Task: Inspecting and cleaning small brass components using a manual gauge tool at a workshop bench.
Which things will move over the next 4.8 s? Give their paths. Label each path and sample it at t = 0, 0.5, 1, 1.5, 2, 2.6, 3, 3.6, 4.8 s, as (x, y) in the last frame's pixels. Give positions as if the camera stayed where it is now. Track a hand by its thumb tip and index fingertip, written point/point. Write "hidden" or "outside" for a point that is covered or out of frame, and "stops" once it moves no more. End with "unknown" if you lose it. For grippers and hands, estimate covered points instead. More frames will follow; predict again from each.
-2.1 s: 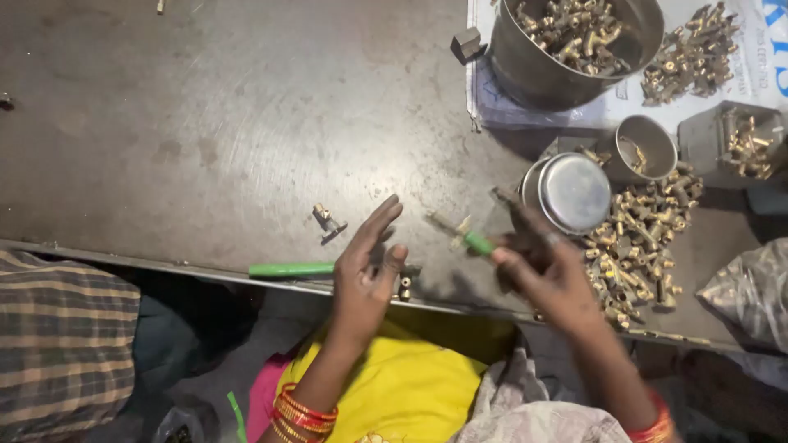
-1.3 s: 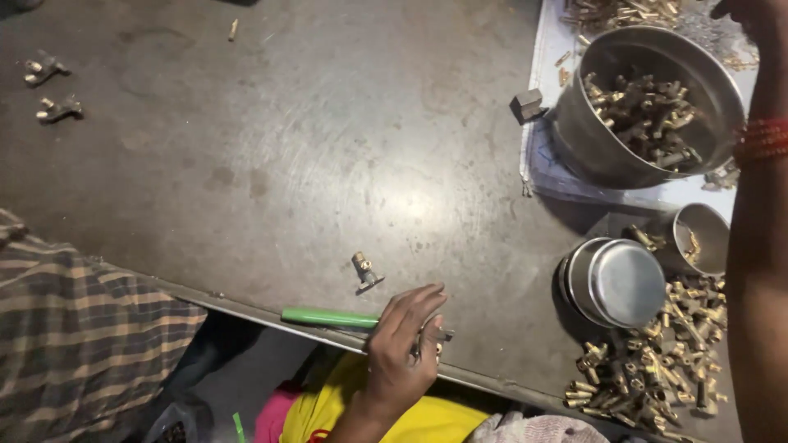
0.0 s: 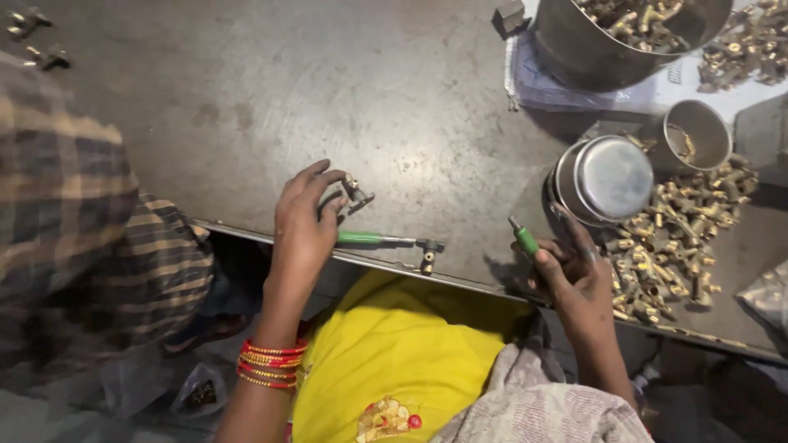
green-handled gauge tool: (527, 241) (518, 245) (514, 245) (487, 254) (485, 257) (468, 260) (470, 257) (475, 272) (483, 270)
small brass valve: (355, 194) (355, 194) (355, 194) (355, 194) (372, 189) (440, 224) (428, 231) (416, 237) (410, 228)
small brass valve: (428, 255) (431, 256) (444, 226) (438, 250) (434, 259) stops
left hand: (340, 199)/(339, 174) (418, 249)/(413, 234) (413, 228)/(426, 218) (413, 237)/(434, 215) (363, 182)/(370, 171) (423, 222)/(440, 202) (433, 223)/(423, 184) (417, 234)/(419, 206) (440, 233)/(406, 180)
right hand: (536, 254)/(555, 208) (529, 257)/(547, 212) (524, 259)/(541, 213) (495, 269)/(515, 216) (495, 269)/(513, 219) (478, 257)/(476, 213) (465, 268)/(497, 208) (487, 270)/(497, 218) (502, 263)/(502, 219)

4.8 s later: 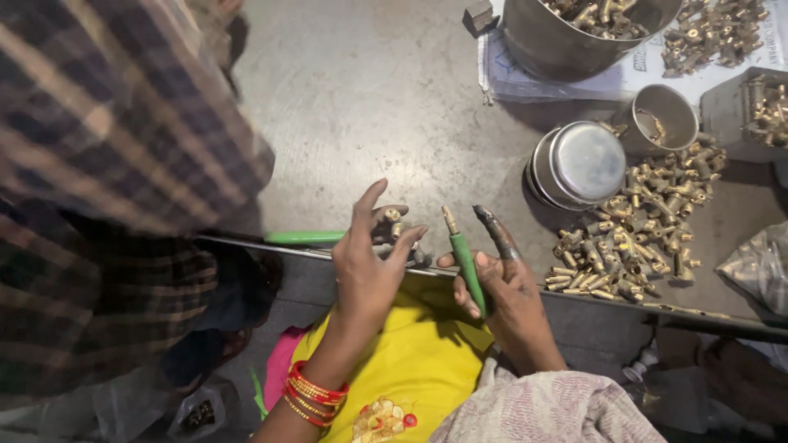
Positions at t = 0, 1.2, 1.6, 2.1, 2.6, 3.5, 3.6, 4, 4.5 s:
green-handled gauge tool: (465, 263) (454, 282) (431, 281) (437, 290) (434, 293) (434, 267) (435, 261) (435, 267) (442, 261)
small brass valve: (389, 225) (414, 255) (411, 247) (415, 254) (411, 248) (403, 237) (402, 234) (381, 210) (413, 216)
left hand: (420, 230)/(382, 179) (446, 249)/(445, 242) (436, 237)/(442, 229) (444, 243)/(453, 244) (442, 244)/(454, 245) (435, 229)/(433, 221) (433, 224)/(427, 218) (362, 179)/(389, 184) (406, 202)/(412, 181)
right hand: (482, 255)/(481, 212) (459, 270)/(478, 213) (455, 269)/(469, 201) (476, 248)/(471, 182) (439, 246)/(471, 168) (451, 259)/(463, 200) (451, 265)/(460, 214) (448, 277)/(465, 213) (455, 269)/(471, 207)

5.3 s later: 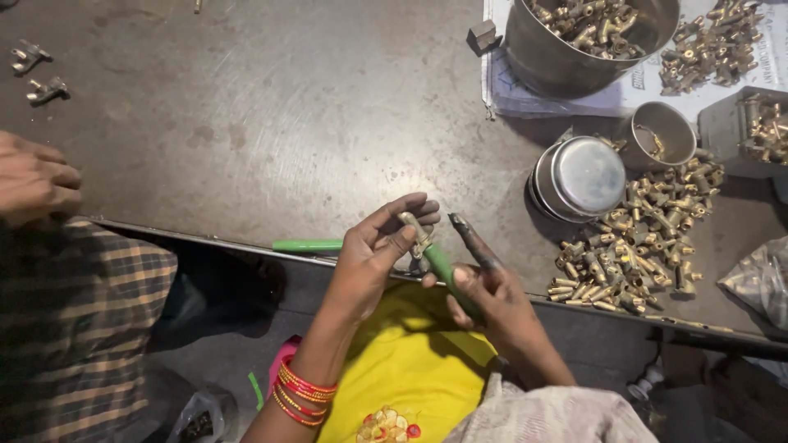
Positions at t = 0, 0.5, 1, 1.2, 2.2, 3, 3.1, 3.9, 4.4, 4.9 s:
green-handled gauge tool: (443, 268) (477, 250) (460, 236) (447, 252) (442, 261) (518, 243) (615, 196) (478, 230) (468, 232) (470, 233)
small brass valve: (416, 231) (331, 175) (379, 203) (384, 205) (403, 224) (486, 234) (606, 142) hidden hidden hidden
left hand: (415, 230)/(423, 198) (340, 182)/(330, 150) (373, 197)/(374, 173) (378, 197)/(380, 173) (392, 211)/(396, 190) (376, 212)/(381, 201) (376, 216)/(379, 204) (350, 202)/(348, 184) (357, 202)/(354, 189) (360, 205)/(356, 195)
right hand: (460, 271)/(460, 225) (496, 247)/(466, 238) (468, 252)/(498, 186) (455, 268)/(483, 203) (454, 276)/(471, 216) (545, 246)/(547, 233) (605, 207)/(615, 187) (484, 248)/(503, 195) (475, 248)/(490, 198) (476, 248)/(491, 201)

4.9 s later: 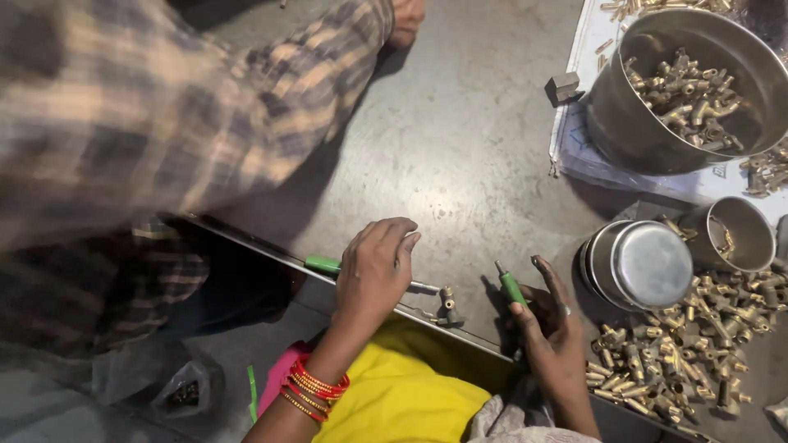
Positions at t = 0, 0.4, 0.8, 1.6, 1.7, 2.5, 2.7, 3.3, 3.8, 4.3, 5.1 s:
green-handled gauge tool: (512, 289) (512, 290) (518, 289) (523, 280) (526, 279) (532, 281) (526, 282) (507, 296) (524, 309) (503, 335) (474, 358)
small brass valve: hidden hidden hidden hidden hidden (460, 238) (459, 237) (473, 266) (489, 279) (459, 267) (457, 318)
left hand: (412, 239)/(411, 228) (416, 242)/(414, 232) (422, 245)/(421, 235) (453, 236)/(461, 237) (459, 219)/(468, 223) (427, 238)/(425, 217) (460, 249)/(466, 221) (462, 268)/(492, 255) (481, 290)/(498, 255) (463, 270)/(471, 236) (489, 324)/(494, 315)
right hand: (516, 307)/(541, 262) (516, 307)/(539, 264) (523, 307)/(541, 264) (525, 299)/(559, 258) (526, 296)/(560, 257) (531, 299)/(569, 260) (526, 302)/(565, 260) (511, 313)/(545, 260) (520, 322)/(549, 270) (520, 335)/(531, 286) (492, 346)/(524, 270)

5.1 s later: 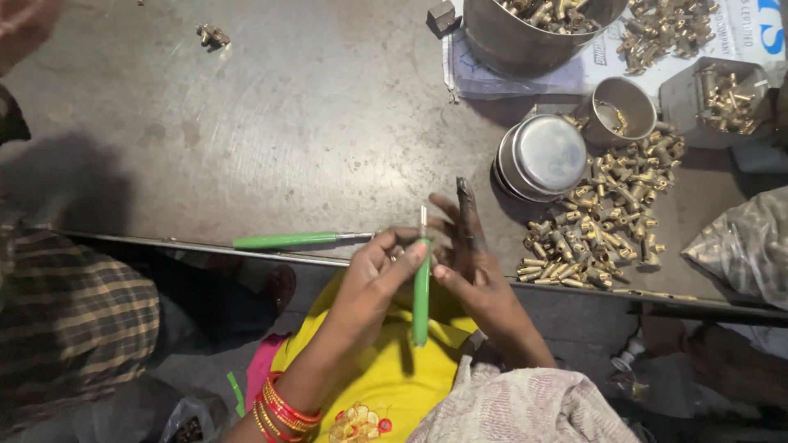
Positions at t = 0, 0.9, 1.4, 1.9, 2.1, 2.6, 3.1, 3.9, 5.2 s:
green-handled gauge tool: (421, 287) (419, 310) (419, 292) (424, 260) (416, 264) (417, 243) (429, 235) (439, 269) (441, 264)
small brass valve: (395, 255) (396, 253) (396, 252) (379, 235) (357, 215) (382, 220) (395, 205) (366, 188) (384, 225)
left hand: (424, 250)/(431, 242) (430, 257)/(440, 261) (424, 249)/(433, 245) (407, 220)/(401, 217) (337, 183)/(366, 185) (389, 196)/(391, 182) (396, 201)/(398, 173) (356, 185)/(358, 156) (397, 218)/(404, 208)
right hand: (433, 270)/(450, 194) (409, 254)/(434, 187) (445, 237)/(437, 176) (434, 266)/(456, 205) (431, 274)/(453, 209) (428, 262)/(455, 191) (438, 249)/(453, 192) (456, 263)/(442, 239) (451, 263)/(466, 206)

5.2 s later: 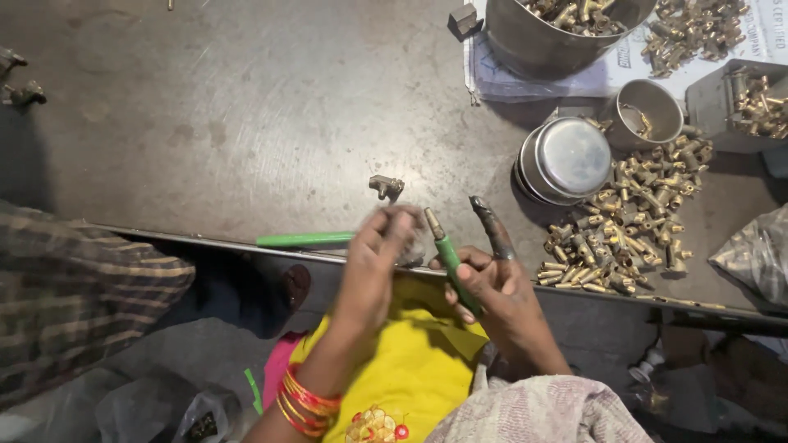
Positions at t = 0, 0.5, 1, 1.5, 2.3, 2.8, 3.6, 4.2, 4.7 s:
green-handled gauge tool: (453, 268) (438, 292) (450, 325) (441, 323) (448, 250) (442, 256) (462, 269) (455, 256) (455, 254)
small brass valve: (396, 228) hidden hidden hidden (406, 241) (423, 222) (432, 223) (402, 204) (430, 227)
left hand: (409, 222)/(416, 211) (432, 248)/(438, 243) (462, 268)/(466, 274) (457, 264)/(463, 272) (431, 227)/(429, 221) (405, 197)/(422, 193) (428, 225)/(434, 197) (399, 207)/(398, 176) (427, 228)/(429, 203)
right hand: (464, 268)/(479, 210) (461, 276)/(481, 192) (416, 305)/(478, 198) (424, 268)/(440, 204) (454, 271)/(482, 208) (443, 279)/(474, 209) (476, 260)/(471, 215) (469, 268)/(482, 208) (468, 266)/(487, 206)

